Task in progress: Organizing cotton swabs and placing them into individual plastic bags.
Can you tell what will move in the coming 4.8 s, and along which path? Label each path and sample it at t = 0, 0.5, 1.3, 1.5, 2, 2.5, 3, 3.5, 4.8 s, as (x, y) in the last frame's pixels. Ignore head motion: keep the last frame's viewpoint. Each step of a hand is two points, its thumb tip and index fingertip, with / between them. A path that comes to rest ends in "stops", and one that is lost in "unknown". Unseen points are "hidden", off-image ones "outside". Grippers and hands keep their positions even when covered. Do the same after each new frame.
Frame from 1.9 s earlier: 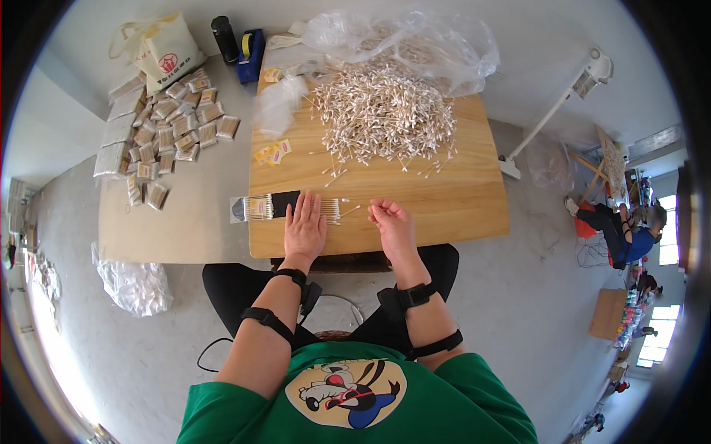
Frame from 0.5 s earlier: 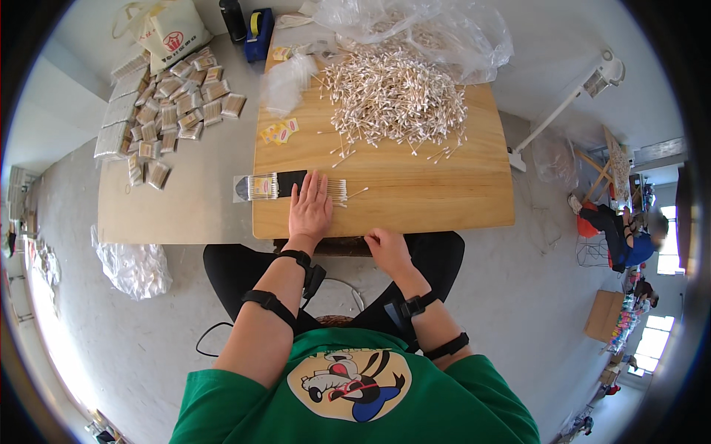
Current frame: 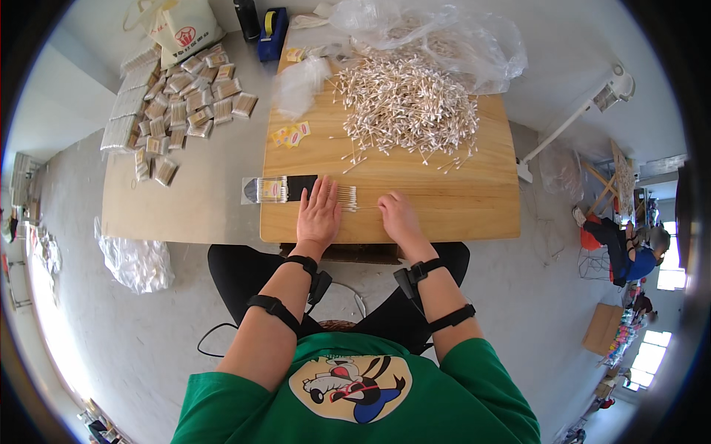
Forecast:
right hand: (382, 206)/(382, 205) (359, 182)/(357, 182) (346, 213)/(356, 185) (343, 208)/(352, 180) (346, 203)/(350, 180) (362, 204)/(358, 206) (361, 204)/(356, 204) (360, 203)/(358, 203) (385, 194)/(386, 194)

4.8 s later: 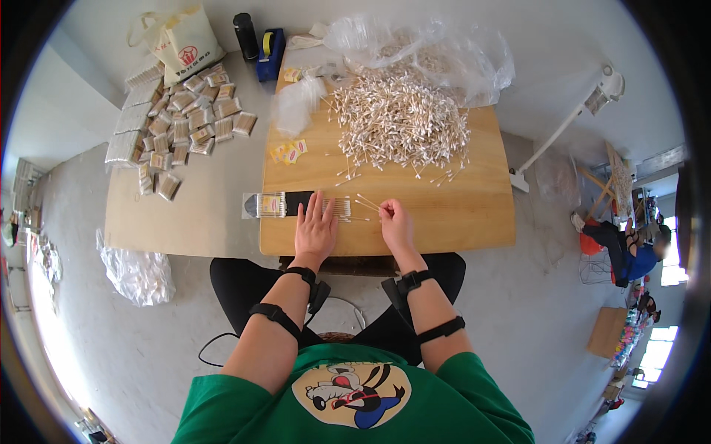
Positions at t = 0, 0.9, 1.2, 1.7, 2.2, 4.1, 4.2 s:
single cotton swab: (369, 202) (358, 189) (354, 275) hidden hidden hidden hidden
right hand: (381, 209)/(382, 208) (365, 199)/(364, 198) (366, 274)/(366, 273) (352, 198)/(348, 196) (347, 201)/(340, 196) (342, 223)/(343, 200) (342, 224)/(344, 200)

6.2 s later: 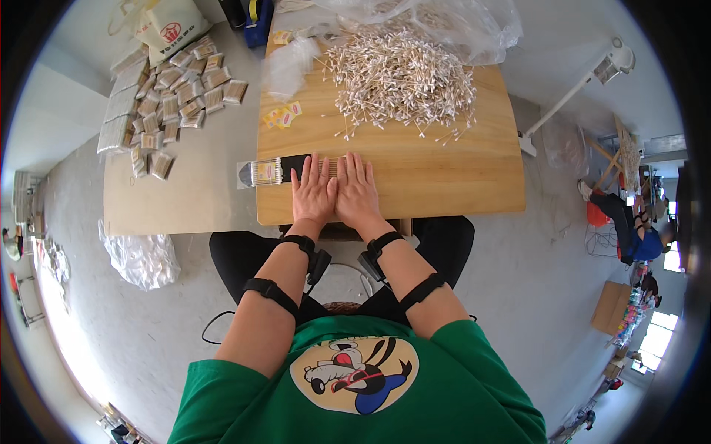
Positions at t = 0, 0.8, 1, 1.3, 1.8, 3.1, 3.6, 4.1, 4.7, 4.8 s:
right hand: (335, 183)/(343, 159) (338, 184)/(343, 159) (354, 182)/(352, 169) (357, 182)/(354, 184) (357, 182)/(352, 182) (355, 181)/(351, 170) (355, 181)/(350, 166) (351, 177)/(349, 164) (348, 191)/(349, 163) (345, 191)/(348, 162)

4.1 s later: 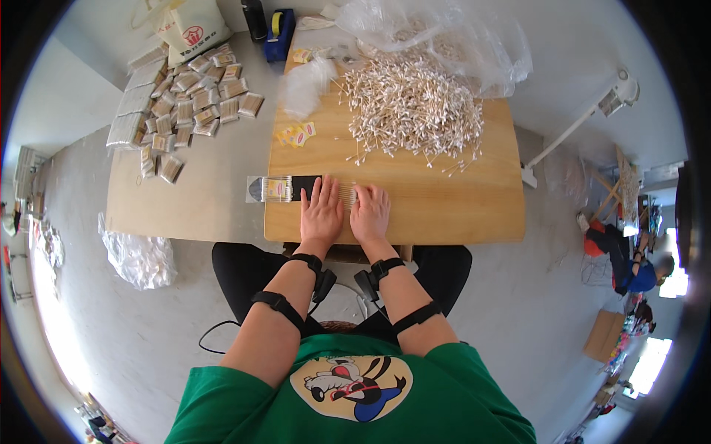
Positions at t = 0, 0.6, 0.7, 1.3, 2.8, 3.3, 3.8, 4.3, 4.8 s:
bunch of cotton swabs: (345, 195) (349, 200) (349, 198) (341, 194) (300, 190) (297, 190) (282, 190) hidden hidden
left hand: (340, 203)/(333, 180) (344, 204)/(338, 182) (344, 204)/(338, 181) (294, 186)/(286, 165) (246, 174)/(261, 159) (245, 174)/(265, 159) (241, 175)/(265, 160) (298, 191)/(286, 165) unknown
right hand: (357, 201)/(356, 188) (353, 215)/(356, 187) (350, 214)/(356, 186) (346, 206)/(356, 181) (314, 180)/(317, 165) (313, 173)/(310, 165) (306, 173)/(302, 164) (324, 171)/(332, 162) (370, 175)/(374, 174)

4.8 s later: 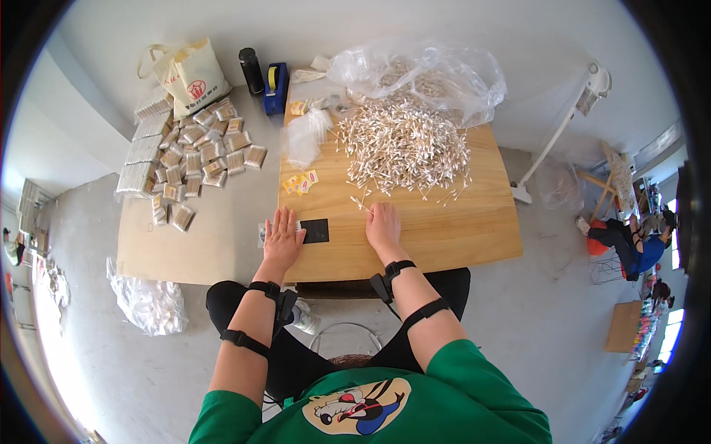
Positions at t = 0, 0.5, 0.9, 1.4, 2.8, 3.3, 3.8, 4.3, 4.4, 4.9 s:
small bunch of cotton swabs: hidden (359, 221) (364, 224) (364, 224) (361, 232) (365, 235) (356, 239) (358, 239) stops
right hand: (370, 212)/(373, 211) (373, 233)/(374, 232) (377, 234)/(379, 233) (380, 228)/(382, 228) (377, 241)/(379, 239) (387, 226)/(389, 224) (371, 227)/(371, 227) (373, 220)/(366, 217) (373, 220)/(364, 217) (380, 218)/(381, 216)

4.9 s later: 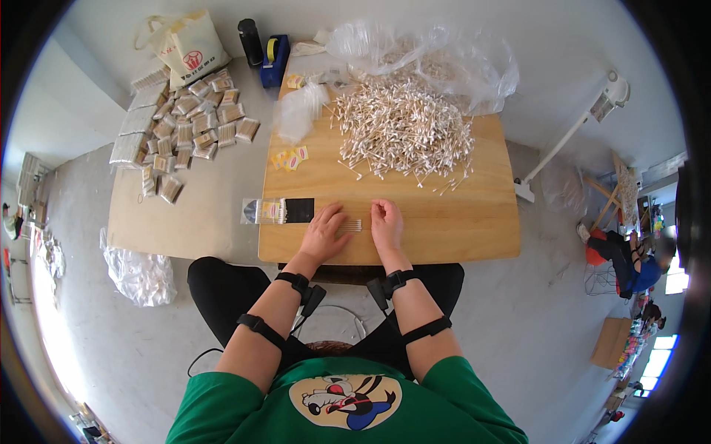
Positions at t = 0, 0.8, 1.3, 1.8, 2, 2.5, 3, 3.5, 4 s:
single cotton swab: hidden hidden (363, 187) (377, 218) (368, 286) hidden hidden hidden hidden
left hand: (347, 235)/(343, 214) (326, 218)/(321, 204) stops
right hand: (373, 204)/(374, 201) (359, 182)/(362, 182) (362, 203)/(369, 202) (377, 216)/(379, 218) (368, 281)/(371, 283) (360, 252)/(364, 255) (366, 198)/(372, 197) (378, 199)/(384, 199) (373, 210)/(377, 210)

